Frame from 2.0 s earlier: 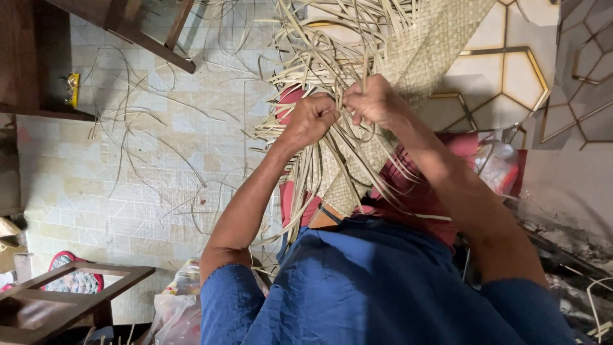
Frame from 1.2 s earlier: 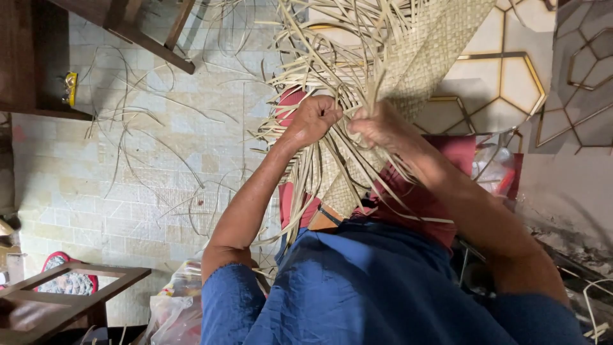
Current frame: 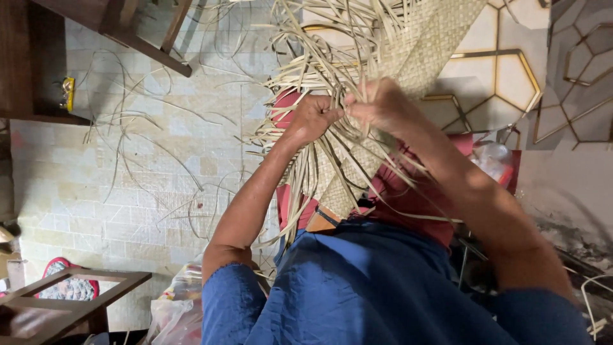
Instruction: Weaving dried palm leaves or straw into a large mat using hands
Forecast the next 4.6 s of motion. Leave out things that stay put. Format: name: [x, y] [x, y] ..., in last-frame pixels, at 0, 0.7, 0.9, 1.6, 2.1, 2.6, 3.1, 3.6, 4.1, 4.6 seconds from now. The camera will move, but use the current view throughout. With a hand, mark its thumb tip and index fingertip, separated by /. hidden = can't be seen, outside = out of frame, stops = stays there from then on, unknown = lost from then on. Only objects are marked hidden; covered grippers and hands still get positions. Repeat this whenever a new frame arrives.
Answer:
left hand: [343, 113]/[329, 121] [343, 116]/[330, 120] [344, 115]/[330, 121] [351, 108]/[341, 118] [351, 113]/[339, 116] [347, 113]/[339, 114] [348, 105]/[345, 111] [357, 106]/[351, 110] [349, 111]/[346, 113] [355, 102]/[355, 109]
right hand: [351, 112]/[358, 115] [357, 98]/[347, 97] [357, 84]/[355, 82] [356, 111]/[363, 109] [357, 115]/[370, 121] [358, 95]/[360, 97] [356, 114]/[360, 111] [360, 112]/[375, 111] [365, 90]/[368, 89] [351, 117]/[364, 120]

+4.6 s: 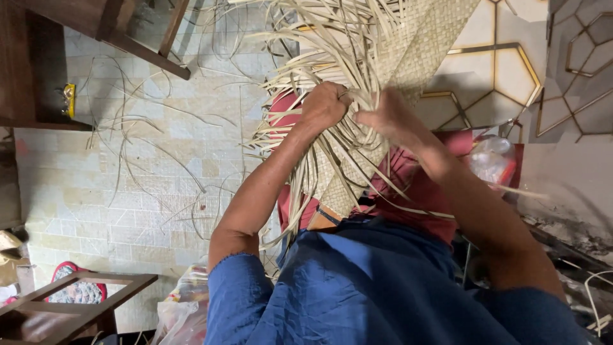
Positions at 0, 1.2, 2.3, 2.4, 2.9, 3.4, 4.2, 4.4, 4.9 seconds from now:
partly woven palm-leaf mat with loose strands: [374, 75] [379, 88] [374, 74] [374, 75] [375, 76] [370, 75] stops
left hand: [350, 102]/[351, 110] [296, 11]/[301, 15] [347, 121]/[353, 107] [349, 112]/[351, 102] [336, 105]/[327, 104] [221, 100]/[199, 93] [326, 113]/[319, 116] [323, 113]/[323, 112] [321, 117]/[325, 119]
right hand: [346, 118]/[360, 120] [377, 189]/[381, 186] [365, 107]/[363, 100] [365, 107]/[364, 98] [354, 109]/[355, 103] [375, 87]/[375, 77] [373, 87]/[372, 77] [370, 90]/[368, 79] [326, 95]/[329, 96]

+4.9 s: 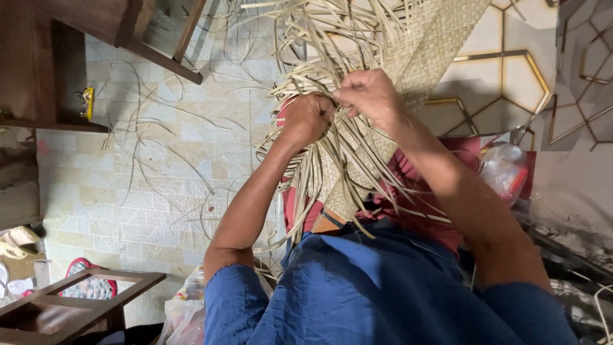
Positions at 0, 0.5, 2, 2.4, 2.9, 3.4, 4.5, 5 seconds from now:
left hand: [329, 120]/[333, 122] [336, 116]/[335, 118] [339, 114]/[331, 120] [339, 115]/[331, 120] [339, 118]/[328, 120] [341, 109]/[332, 120] [350, 113]/[346, 118] [352, 111]/[339, 119]
right hand: [335, 98]/[337, 99] [344, 114]/[345, 117] [354, 110]/[357, 116] [351, 128]/[355, 130] [352, 75]/[349, 78] [348, 129]/[357, 135] [353, 99]/[355, 93] [356, 118]/[366, 115]

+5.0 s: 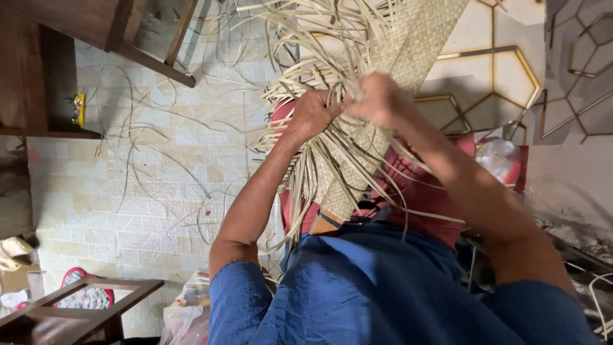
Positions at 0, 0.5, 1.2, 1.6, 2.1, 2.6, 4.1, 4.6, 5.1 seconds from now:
left hand: [342, 108]/[330, 117] [345, 110]/[336, 115] [343, 112]/[336, 111] [344, 101]/[342, 112] [347, 105]/[343, 111] [349, 110]/[341, 108] [348, 85]/[350, 85] [262, 6]/[264, 18] [333, 75]/[330, 94]
right hand: [346, 115]/[357, 112] [352, 116]/[357, 121] [352, 83]/[353, 82] [351, 112]/[356, 110] [354, 114]/[368, 105] [360, 83]/[367, 90] [378, 148]/[378, 147] [393, 201]/[398, 205] [370, 101]/[361, 96]

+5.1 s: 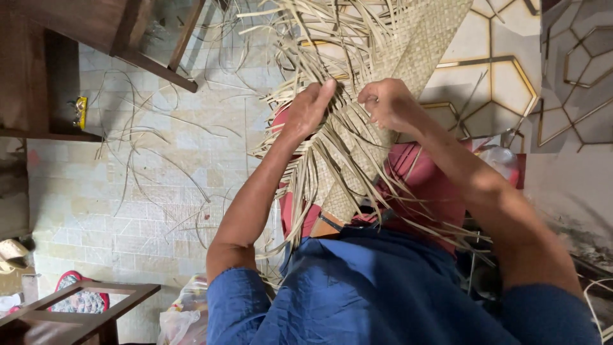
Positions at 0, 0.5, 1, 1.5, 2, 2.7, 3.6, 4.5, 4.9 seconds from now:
left hand: [335, 81]/[332, 99] [338, 74]/[332, 84] [362, 111]/[357, 98] [170, 92]/[157, 68] [340, 96]/[337, 101] [325, 112]/[317, 118] [313, 116]/[323, 124] [330, 111]/[329, 115] [330, 113]/[329, 116]
right hand: [371, 107]/[362, 102] [359, 97]/[350, 97] [363, 102]/[365, 99] [359, 105]/[353, 93] [369, 93]/[366, 85] [368, 95]/[364, 88] [326, 94]/[328, 97] [343, 118]/[343, 127] [341, 106]/[339, 106]

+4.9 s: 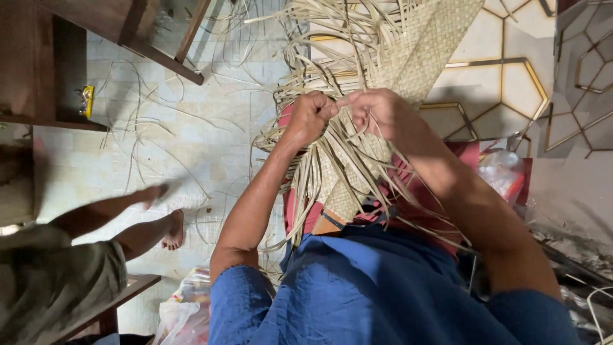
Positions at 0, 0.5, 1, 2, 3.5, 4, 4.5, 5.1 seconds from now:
left hand: [338, 110]/[336, 113] [336, 112]/[335, 113] [335, 107]/[334, 114] [344, 107]/[332, 115] [342, 110]/[340, 117] [341, 107]/[344, 111] [344, 106]/[340, 112] [350, 105]/[344, 111]
right hand: [350, 104]/[347, 104] [348, 99]/[342, 101] [344, 120]/[354, 124] [362, 128]/[360, 131] [347, 98]/[350, 96] [346, 106]/[352, 104] [352, 119]/[356, 112] [355, 114]/[368, 110]

